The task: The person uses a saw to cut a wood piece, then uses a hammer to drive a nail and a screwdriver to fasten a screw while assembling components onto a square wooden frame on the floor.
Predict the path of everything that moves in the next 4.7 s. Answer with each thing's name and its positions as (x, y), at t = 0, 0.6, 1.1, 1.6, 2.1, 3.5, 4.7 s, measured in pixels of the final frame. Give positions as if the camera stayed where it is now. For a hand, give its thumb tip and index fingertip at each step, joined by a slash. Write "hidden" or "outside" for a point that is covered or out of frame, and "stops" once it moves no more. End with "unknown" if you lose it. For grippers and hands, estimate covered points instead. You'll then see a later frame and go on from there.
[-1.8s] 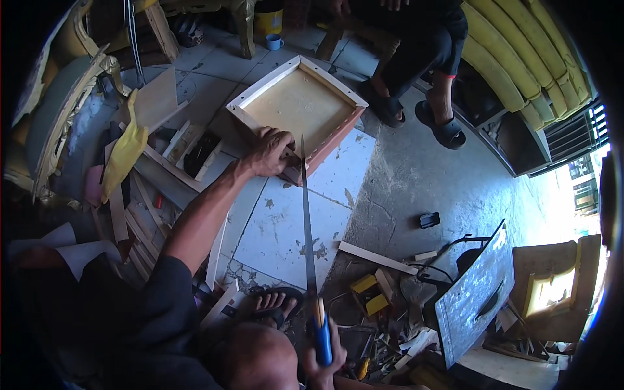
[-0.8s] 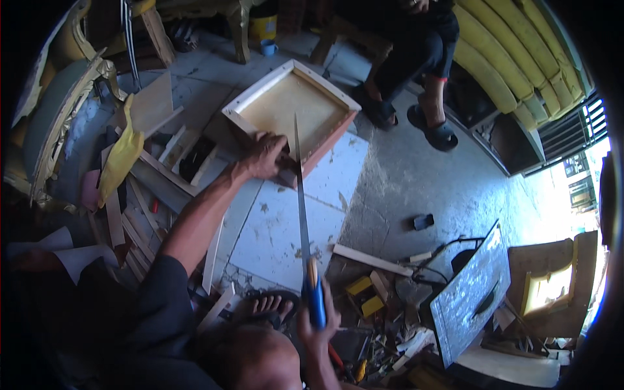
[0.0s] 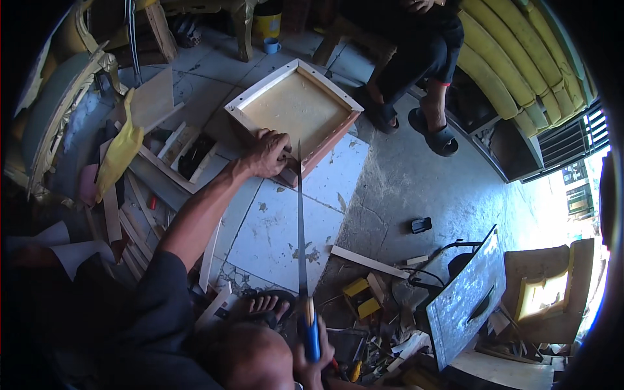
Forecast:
hand saw with blue handle: (302, 263) (310, 215) (303, 260) (356, 253) (443, 312) (383, 365) hidden
light wooden strip with mitred ends: (208, 256) (208, 256) (208, 256) (208, 256) (208, 256) (188, 223) (273, 242)
left hand: (283, 160)/(286, 147) (291, 154)/(291, 140) (289, 162)/(287, 148) (292, 161)/(286, 147) (315, 208)/(323, 199) (203, 255)/(193, 244) (295, 255)/(297, 235)
right hand: (301, 334)/(320, 310) (305, 290)/(324, 268) (301, 328)/(322, 306) (344, 353)/(365, 331) (379, 345)/(390, 337) (405, 353)/(409, 340) (318, 251)/(314, 235)

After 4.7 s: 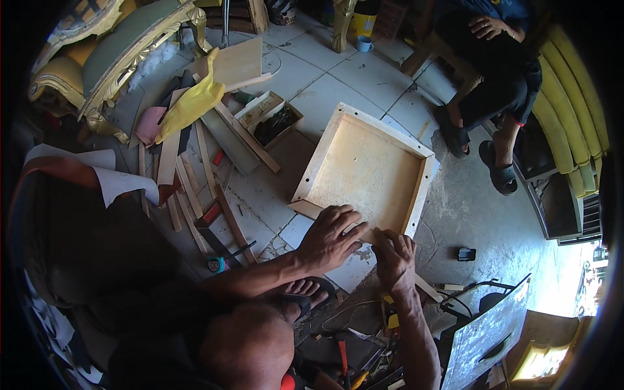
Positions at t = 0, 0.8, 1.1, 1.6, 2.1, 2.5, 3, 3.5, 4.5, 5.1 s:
left hand: (355, 246)/(365, 226) (350, 230)/(361, 219) (355, 234)/(364, 221) (355, 235)/(356, 217) (360, 237)/(355, 219) (384, 248)/(382, 228) (383, 241)/(376, 223) (385, 240)/(371, 218) (390, 242)/(375, 221) (386, 237)/(375, 219)
right hand: (377, 249)/(378, 231) (387, 255)/(410, 230) (393, 256)/(407, 240) (397, 251)/(402, 242) (401, 251)/(404, 242) (398, 252)/(404, 243) (416, 274)/(419, 262) (389, 323)/(393, 312) (387, 342)/(393, 337) (388, 319)/(390, 314)

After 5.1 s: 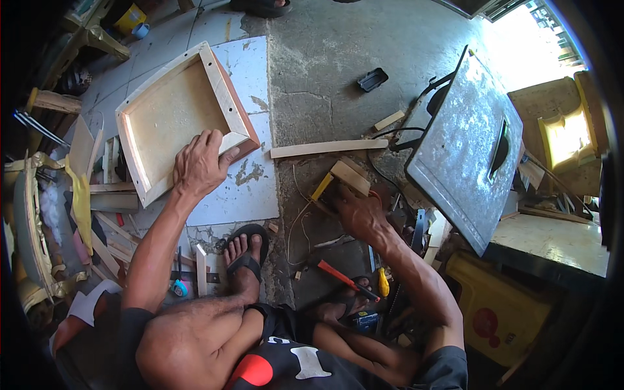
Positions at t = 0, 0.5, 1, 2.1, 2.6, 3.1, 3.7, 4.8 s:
small metal screw: hidden hidden hidden hidden hidden hidden (299, 190) (228, 141)
right hand: (342, 208)/(340, 202) (364, 225)/(366, 223) (344, 206)/(344, 202) (345, 197)/(345, 189) (346, 208)/(345, 206) (345, 211)/(346, 211) (306, 192)/(308, 187) (350, 278)/(352, 269)

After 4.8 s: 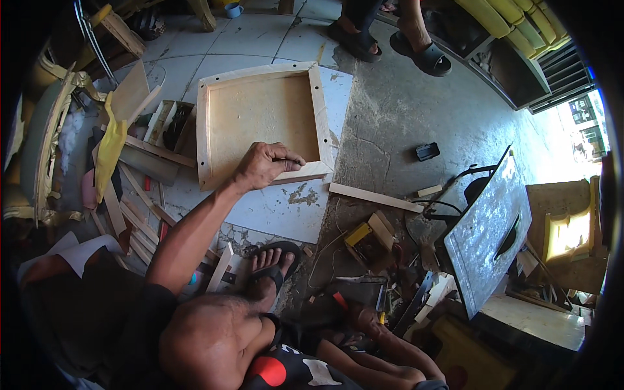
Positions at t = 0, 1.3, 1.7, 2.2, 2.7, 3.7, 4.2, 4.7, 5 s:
claw hammer with red handle: (341, 301) (326, 186) (336, 205) (339, 296) stops
screwdriver with yellow handle: (382, 317) (382, 317) (382, 317) (382, 317) (377, 317) (336, 176) (321, 157) (298, 148) (308, 142)
small metal screw: (303, 164) (297, 168) (299, 167) hidden hidden (315, 175) (324, 175) (315, 175) (316, 173)
left hand: (298, 170)/(301, 163) (298, 174)/(300, 167) (293, 172)/(297, 165) (299, 183)/(304, 167) (292, 176)/(296, 160) (307, 182)/(315, 169) (313, 184)/(321, 170) (309, 182)/(315, 171) (305, 183)/(314, 171)
right hand: (347, 314)/(351, 307) (346, 226)/(349, 194) (349, 239)/(351, 212) (339, 314)/(347, 303) (356, 331)/(363, 325) (368, 198)/(362, 176) (349, 177)/(352, 163) (336, 170)/(341, 154) (339, 166)/(347, 149)

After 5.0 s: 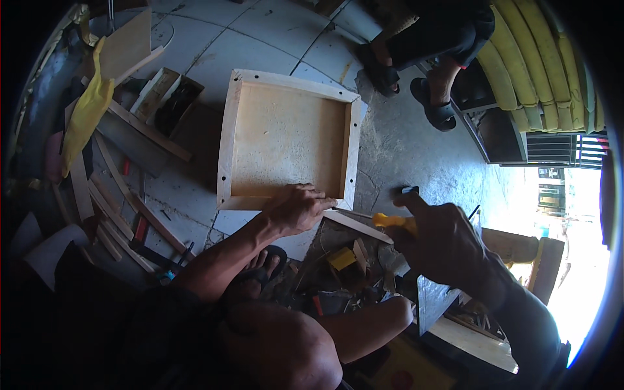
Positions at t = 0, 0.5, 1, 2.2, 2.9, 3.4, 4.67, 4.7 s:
light wooden strip with mitred ends: (283, 204) (282, 204) (291, 207) (297, 207) (299, 202) (293, 202) stops
screwdriver with yellow handle: (385, 221) (376, 227) (375, 234) (382, 236) (386, 229) (389, 225) stops
small metal screw: (333, 208) (332, 208) (341, 213) (346, 213) (349, 209) (342, 208) (326, 206) (328, 205)
left hand: (321, 214)/(332, 204) (324, 214)/(335, 204) (330, 218)/(341, 207) (334, 218)/(345, 209) (334, 215)/(346, 206) (331, 210)/(345, 205) (329, 209)/(330, 201) (330, 209)/(331, 201)
right hand: (398, 243)/(403, 227) (384, 255)/(388, 237) (386, 260)/(392, 237) (391, 262)/(394, 238) (394, 256)/(398, 229) (395, 247)/(403, 231) (400, 241)/(395, 214) (399, 243)/(395, 217)

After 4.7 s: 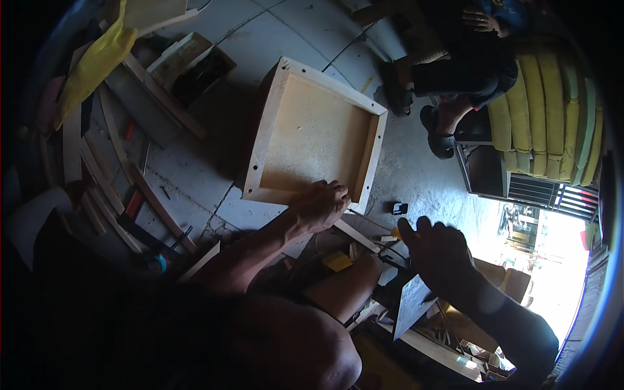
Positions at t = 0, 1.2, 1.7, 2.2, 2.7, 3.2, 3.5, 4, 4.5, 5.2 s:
left hand: (337, 212)/(338, 205) (339, 214)/(341, 208) (337, 210)/(338, 203) (338, 211)/(340, 204) (339, 213)/(342, 206) (338, 207)/(336, 205) (349, 210)/(346, 207) stops
right hand: (408, 251)/(407, 228) (405, 253)/(402, 233) (400, 242)/(399, 230) (401, 248)/(406, 234) (398, 253)/(405, 240) (401, 240)/(401, 222) (410, 250)/(414, 232) (409, 235)/(416, 222) (410, 242)/(410, 227) (411, 236)/(409, 221)

